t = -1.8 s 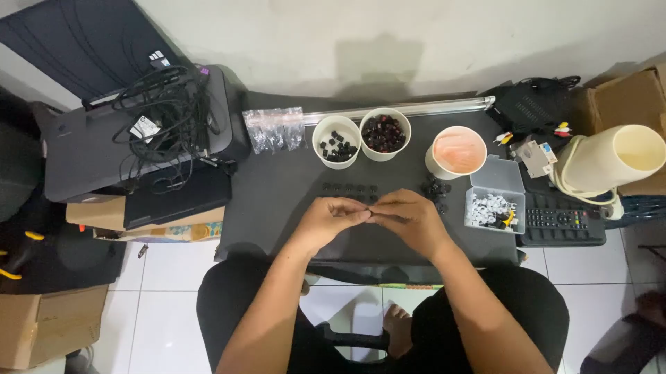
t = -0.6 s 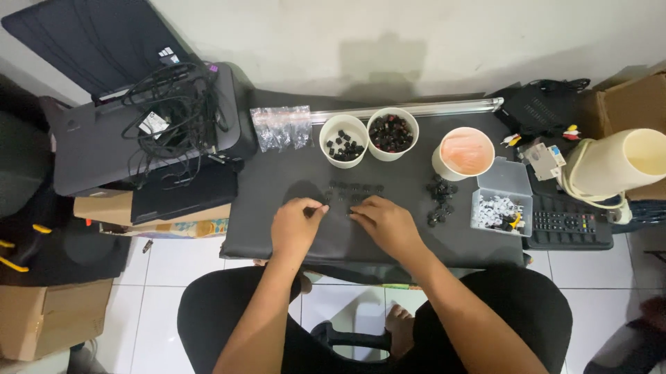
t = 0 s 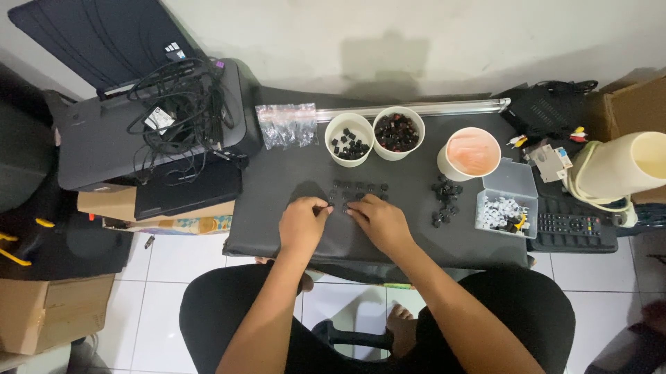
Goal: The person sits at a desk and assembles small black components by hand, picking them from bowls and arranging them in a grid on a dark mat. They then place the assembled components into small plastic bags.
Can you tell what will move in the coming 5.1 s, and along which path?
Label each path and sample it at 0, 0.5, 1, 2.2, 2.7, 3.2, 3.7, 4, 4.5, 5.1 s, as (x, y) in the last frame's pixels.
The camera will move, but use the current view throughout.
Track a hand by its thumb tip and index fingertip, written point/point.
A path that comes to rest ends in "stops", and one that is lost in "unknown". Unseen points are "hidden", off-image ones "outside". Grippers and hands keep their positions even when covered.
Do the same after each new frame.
small black switch component: hidden (435, 222) (437, 216) (383, 203) (366, 210) (363, 208) (360, 210) (359, 209) (366, 206) (365, 206)
left hand: (326, 209)/(325, 206) (331, 204)/(326, 203) (364, 207)/(359, 204) (369, 200)/(365, 202) (364, 207)/(364, 207) (360, 205)/(360, 206) (345, 203)/(342, 205) (345, 204)/(343, 205) (355, 204)/(354, 205) (406, 243)/(403, 239)
right hand: (352, 210)/(351, 207) (353, 209)/(353, 204) (433, 222)/(438, 215) (383, 211)/(381, 199) (370, 213)/(364, 202) (367, 212)/(363, 204) (365, 213)/(364, 210) (363, 212)/(363, 209) (370, 209)/(371, 205) (444, 231)/(445, 221)

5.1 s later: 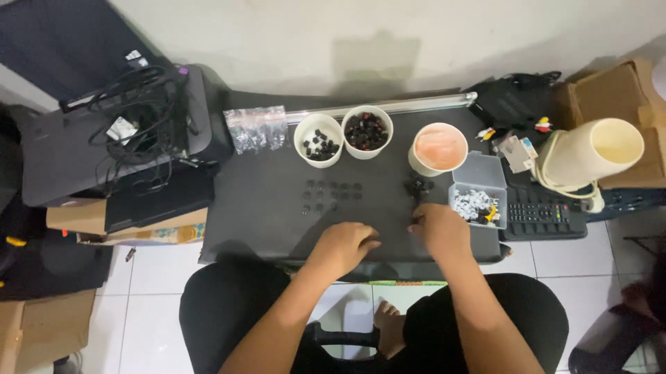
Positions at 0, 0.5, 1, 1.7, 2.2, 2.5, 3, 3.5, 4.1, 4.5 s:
small black switch component: (415, 220) (401, 208) (360, 207) (342, 206) (343, 208) (343, 210) (344, 200) (341, 206) (344, 207) hidden
left hand: (377, 241)/(374, 238) (380, 232)/(378, 220) (360, 211)/(358, 204) (343, 205)/(342, 204) (341, 206)/(341, 206) (342, 208)/(348, 213) (326, 193)/(330, 198) (325, 194)/(328, 200) (327, 194)/(327, 199) (331, 193)/(331, 194)
right hand: (416, 227)/(417, 217) (403, 211)/(401, 206) (363, 207)/(360, 203) (347, 213)/(342, 203) (349, 212)/(345, 206) (346, 213)/(341, 203) (349, 204)/(343, 197) (342, 208)/(342, 207) (354, 204)/(356, 202) (417, 211)/(416, 202)

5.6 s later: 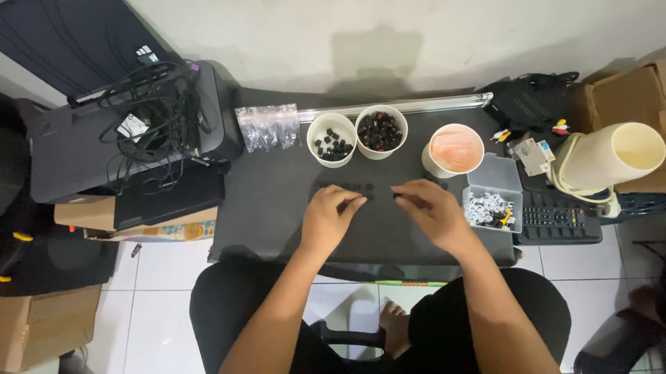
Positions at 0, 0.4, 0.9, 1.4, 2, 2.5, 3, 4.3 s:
small black switch component: (395, 194) (373, 206) stops
small black switch component: hidden hidden hidden hidden hidden hidden (432, 195) (364, 211)
left hand: (362, 198)/(358, 200) (371, 208)/(371, 206) (371, 211)/(369, 212) (371, 210)/(369, 210) (353, 196)/(349, 199) (356, 197)/(351, 202) (363, 200)/(359, 202) (362, 209)/(360, 208)
right hand: (400, 200)/(392, 189) (379, 211)/(372, 199) (377, 212)/(375, 205) (377, 216)/(375, 198) (373, 208)/(371, 203) (376, 209)/(377, 205) (435, 200)/(435, 194) (368, 223)/(364, 207)

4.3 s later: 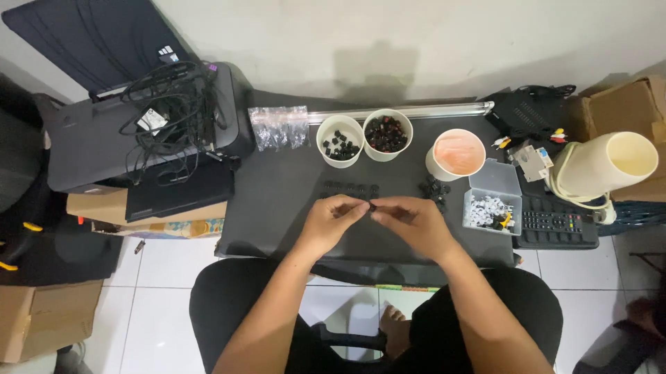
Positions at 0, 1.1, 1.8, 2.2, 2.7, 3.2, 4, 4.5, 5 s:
small black switch component: (371, 207) (331, 218) (322, 219) (322, 218) stops
small black switch component: hidden hidden hidden hidden hidden (432, 213) (369, 222) (341, 217) (343, 216)
left hand: (369, 204)/(367, 204) (327, 217)/(325, 217) (318, 220)/(315, 220) (316, 221)/(315, 220) (384, 222)/(383, 222) (409, 227)/(406, 228) (370, 225)/(367, 218) (343, 222)/(338, 216) (345, 221)/(341, 219)
right hand: (375, 218)/(371, 203) (337, 225)/(332, 219) (328, 225)/(328, 221) (329, 224)/(327, 218) (430, 215)/(423, 210) (434, 220)/(432, 210) (372, 221)/(367, 222) (348, 223)/(341, 213) (348, 223)/(342, 212)

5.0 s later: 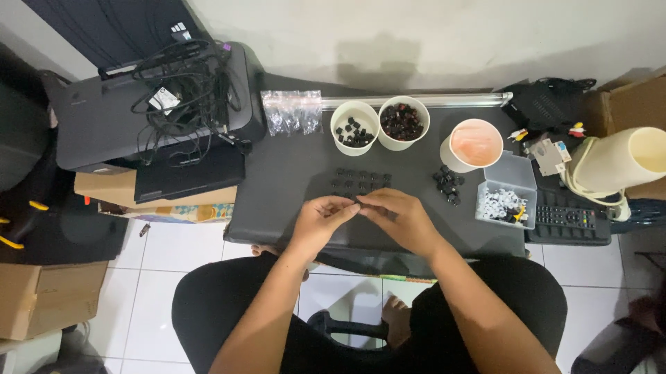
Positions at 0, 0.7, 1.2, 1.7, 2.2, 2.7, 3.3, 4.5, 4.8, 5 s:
small black switch component: hidden hidden hidden hidden hidden (461, 202) (447, 203) (347, 212) stops
left hand: (360, 207)/(355, 205) (354, 205)/(352, 202) (348, 208)/(346, 208) (343, 211)/(343, 208) (376, 202)/(374, 200) (418, 211)/(416, 213) (425, 215)/(424, 213) (348, 213)/(343, 213) (349, 215)/(348, 214) (343, 214)/(346, 215)
right hand: (363, 209)/(357, 198) (360, 209)/(355, 200) (354, 212)/(354, 209) (355, 211)/(354, 208) (387, 201)/(385, 198) (461, 208)/(468, 210) (447, 206)/(449, 201) (353, 216)/(346, 206) (347, 223)/(342, 212) (350, 223)/(344, 209)

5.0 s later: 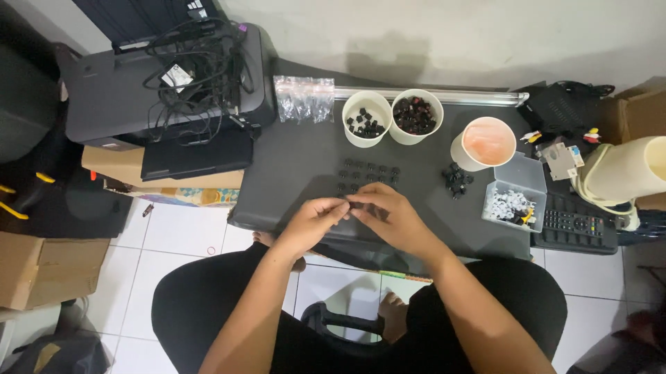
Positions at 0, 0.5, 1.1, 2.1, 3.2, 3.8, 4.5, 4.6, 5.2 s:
small black switch component: (350, 205) (353, 206) (354, 200) (358, 202) (366, 198) stops
left hand: (349, 203)/(351, 204) (351, 200)/(352, 202) (355, 196)/(355, 201) (356, 196)/(359, 200) (345, 199)/(341, 194) (353, 198)/(350, 196) stops
right hand: (356, 212)/(350, 198) (358, 212)/(352, 201) (360, 205)/(359, 200) (362, 207)/(360, 197) (370, 202)/(371, 199) (369, 201)/(370, 195) (368, 199)/(369, 198) (369, 200)/(369, 199) (374, 203)/(376, 200)

